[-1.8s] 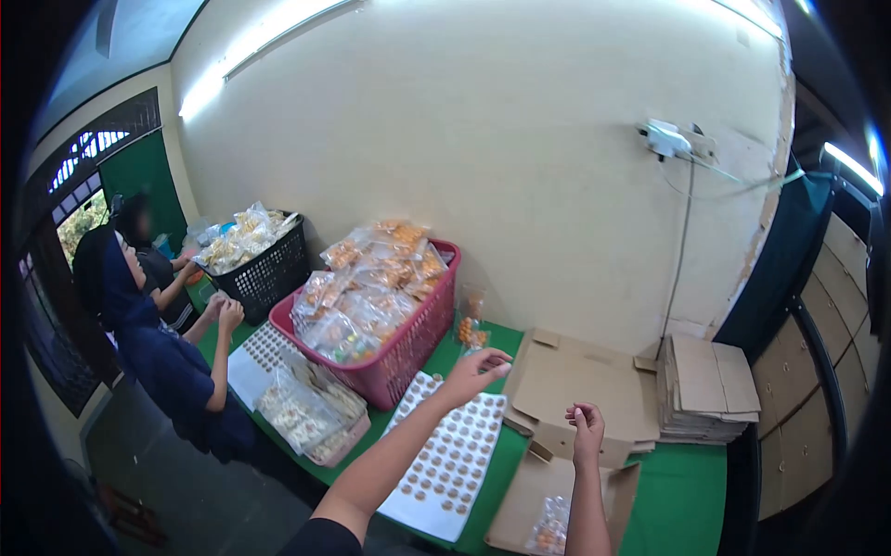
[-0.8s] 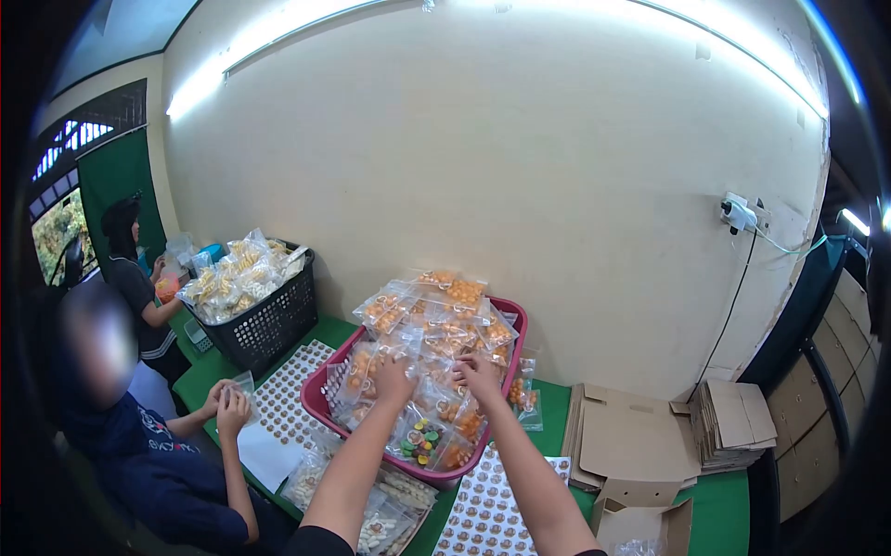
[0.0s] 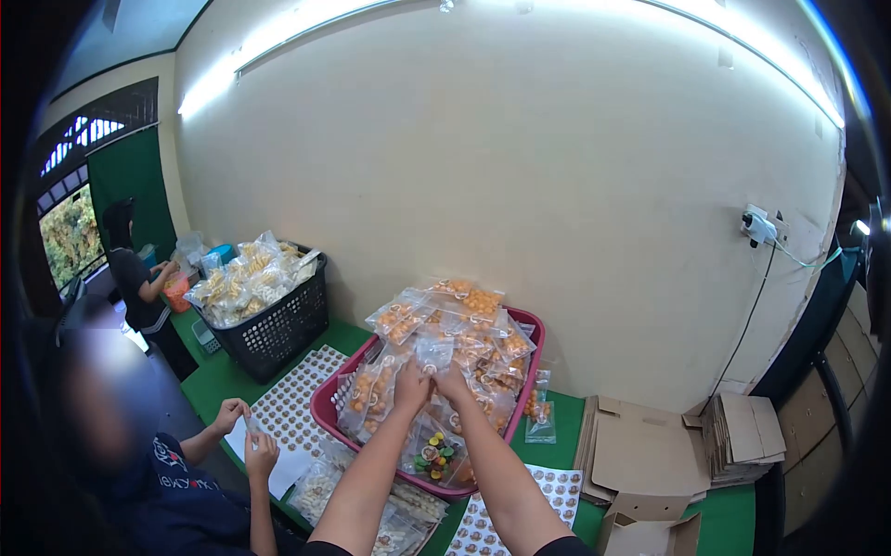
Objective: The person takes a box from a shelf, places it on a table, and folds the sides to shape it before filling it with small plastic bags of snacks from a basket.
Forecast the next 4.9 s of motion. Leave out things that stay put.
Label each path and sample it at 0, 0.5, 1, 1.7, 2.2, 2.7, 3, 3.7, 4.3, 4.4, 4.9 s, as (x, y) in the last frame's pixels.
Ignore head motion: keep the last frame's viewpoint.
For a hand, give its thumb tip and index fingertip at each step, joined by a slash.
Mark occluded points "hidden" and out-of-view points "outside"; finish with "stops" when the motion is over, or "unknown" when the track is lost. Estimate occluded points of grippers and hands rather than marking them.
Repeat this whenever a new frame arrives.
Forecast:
clear bag of orange snacks: (433, 363) (443, 365) (482, 409) (473, 409) (516, 392) (629, 513) (651, 553) (655, 555) (668, 534) stops
left hand: (430, 374)/(418, 357) (443, 365)/(438, 363) (484, 374)/(481, 373) (462, 374)/(466, 381) (501, 359)/(506, 363) (634, 483)/(629, 482) (658, 531)/(652, 531) (658, 534)/(651, 535) (676, 515)/(670, 510) (674, 519)/(669, 514) (668, 513)/(665, 514)
right hand: (430, 373)/(434, 362) (444, 380)/(451, 365) (487, 376)/(490, 372) (493, 376)/(487, 378) (546, 366)/(552, 365) (642, 498)/(639, 493) (664, 533)/(662, 532) (673, 532)/(668, 534) (681, 521)/(681, 517) (680, 520)/(679, 517) (684, 514)/(678, 517)

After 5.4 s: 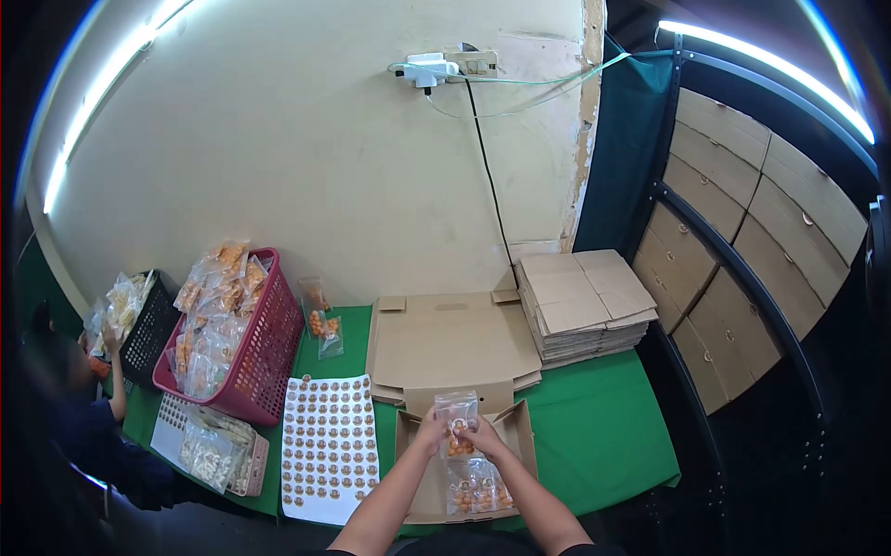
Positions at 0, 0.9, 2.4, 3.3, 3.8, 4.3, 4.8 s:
clear bag of orange snacks: (457, 425) (463, 434) (446, 486) (448, 487) (443, 487) stops
left hand: (451, 411)/(452, 409) (457, 422)/(456, 420) (439, 480)/(429, 477) (435, 482)/(426, 481) (425, 486)/(424, 485) (420, 486)/(418, 478) (448, 486)/(446, 461)
right hand: (456, 429)/(459, 419) (460, 432)/(461, 421) (465, 457)/(464, 454) (473, 456)/(471, 452) (471, 458)/(469, 453) (480, 459)/(477, 451) (482, 462)/(481, 449)

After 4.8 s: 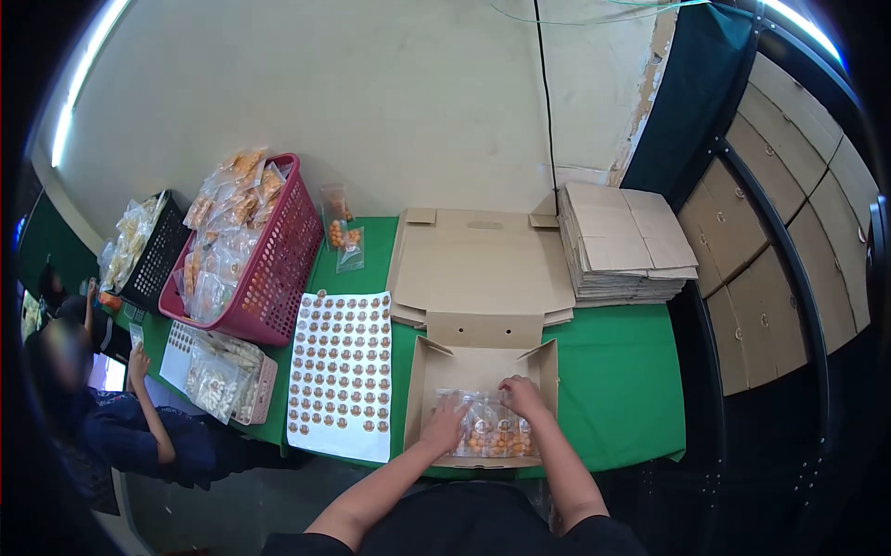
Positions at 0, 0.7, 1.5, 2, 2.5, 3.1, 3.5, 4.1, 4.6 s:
clear bag of orange snacks: (199, 210) (199, 210) (199, 210) (199, 210) (202, 205) (199, 212) (202, 198) (372, 254) (478, 373)
left hand: (463, 426)/(464, 398) (467, 436)/(472, 412) (362, 282)/(369, 275) (188, 207)/(189, 205) (190, 214)/(185, 209) (190, 217)/(187, 219) (192, 210)/(195, 204) (365, 269)/(360, 254) (471, 372)/(472, 362)
right hand: (502, 402)/(502, 388) (501, 400)/(503, 389) (391, 281)/(391, 283) (223, 215)/(222, 217) (207, 214)/(210, 216) (193, 215)/(202, 209) (191, 207)/(199, 207) (366, 258)/(368, 255) (476, 371)/(477, 368)

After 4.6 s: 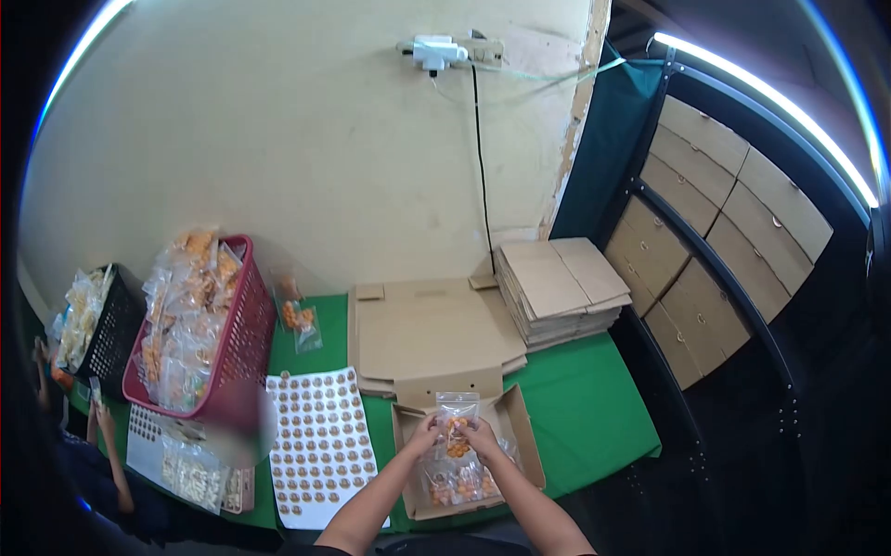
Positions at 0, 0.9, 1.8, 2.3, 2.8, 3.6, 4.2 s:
clear bag of orange snacks: (457, 425) (482, 444) (479, 441) (477, 444) (468, 431) (472, 431) (471, 420)
left hand: (452, 425)/(449, 416) (468, 423)/(466, 426) (461, 416)/(472, 420) (467, 420)/(466, 424) (454, 412)/(454, 415) (463, 429)/(464, 433) (460, 412)/(457, 414)
right hand: (456, 424)/(456, 421) (485, 415)/(482, 417) (471, 421)/(473, 416) (480, 418)/(480, 418) (482, 411)/(489, 406) (474, 438)/(473, 423) (469, 420)/(468, 409)

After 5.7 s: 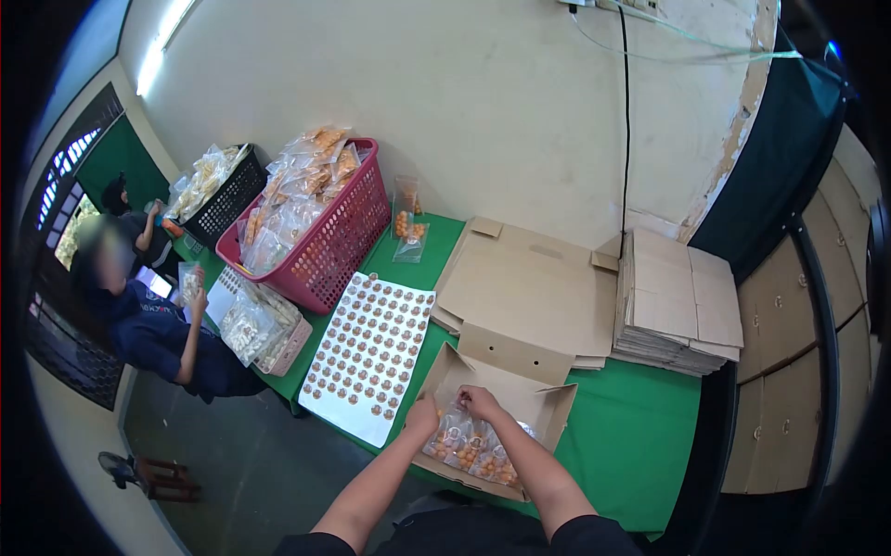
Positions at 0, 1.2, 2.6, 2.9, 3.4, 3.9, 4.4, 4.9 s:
left hand: (432, 411)/(430, 402) (454, 436)/(439, 415) (438, 433)/(429, 412) (432, 433)/(427, 415) (450, 437)/(451, 411) (468, 431)/(463, 407) (463, 415)/(463, 394) (465, 406)/(471, 389)
right hand: (460, 403)/(458, 400) (468, 405)/(465, 399) (470, 403)/(468, 397) (467, 409)/(465, 400) (462, 416)/(463, 398) (506, 421)/(506, 405) (510, 429)/(514, 415) (497, 392)/(498, 388)

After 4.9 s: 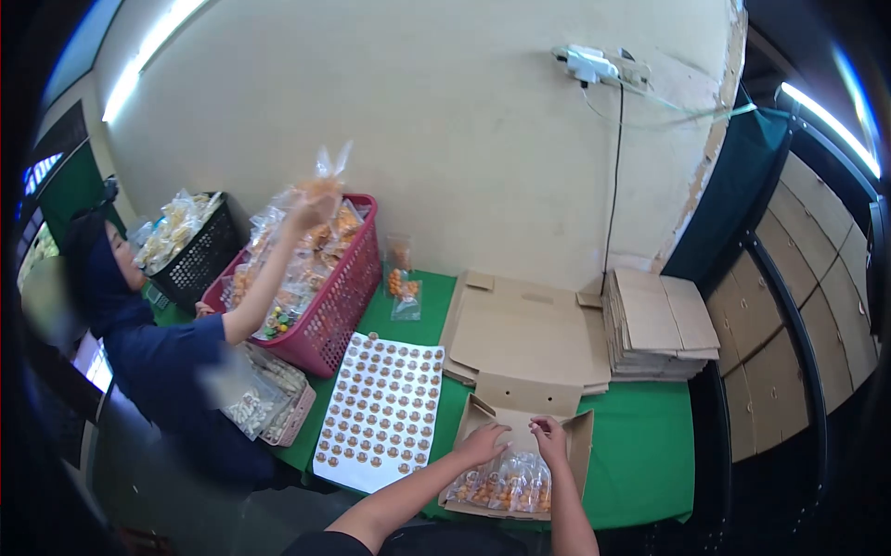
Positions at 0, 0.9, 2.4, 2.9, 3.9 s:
clear bag of orange snacks: hidden hidden (299, 235) (490, 311) (535, 460)
left hand: (511, 444)/(510, 428) (367, 320)/(369, 308) (287, 233)/(292, 239) (475, 303)/(479, 311) (533, 430)/(527, 434)
right hand: (534, 425)/(534, 422) (405, 323)/(404, 319) (302, 239)/(312, 232) (492, 315)/(499, 306) (544, 431)/(543, 434)

